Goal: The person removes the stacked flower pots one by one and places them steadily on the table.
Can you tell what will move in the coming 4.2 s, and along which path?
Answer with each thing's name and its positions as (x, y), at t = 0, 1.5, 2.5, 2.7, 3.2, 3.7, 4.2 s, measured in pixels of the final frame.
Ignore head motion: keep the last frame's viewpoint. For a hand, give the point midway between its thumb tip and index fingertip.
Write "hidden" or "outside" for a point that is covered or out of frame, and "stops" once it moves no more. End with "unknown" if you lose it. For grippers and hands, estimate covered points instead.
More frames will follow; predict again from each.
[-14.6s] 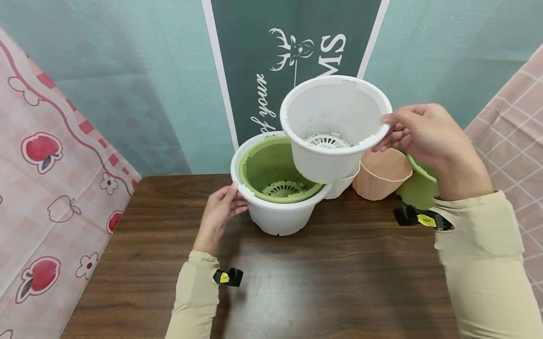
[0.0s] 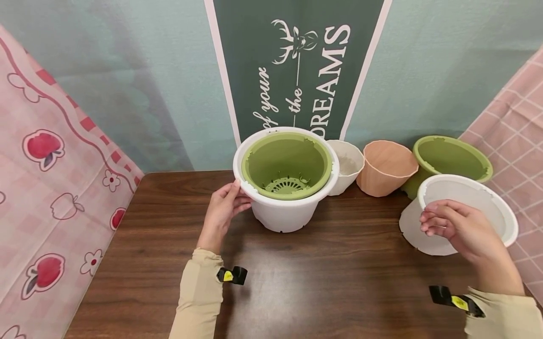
right hand: (439, 212) (382, 192) (363, 178) (361, 178) (362, 182) (360, 183) (357, 177)

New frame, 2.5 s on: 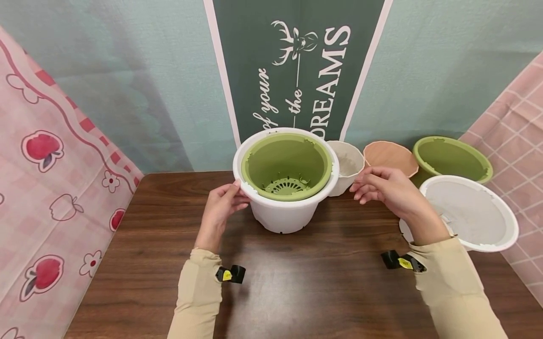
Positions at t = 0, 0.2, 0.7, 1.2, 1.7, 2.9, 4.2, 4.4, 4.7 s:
right hand: (364, 179) (362, 179) (362, 184) (361, 184) (357, 179) (351, 161) (334, 161) stops

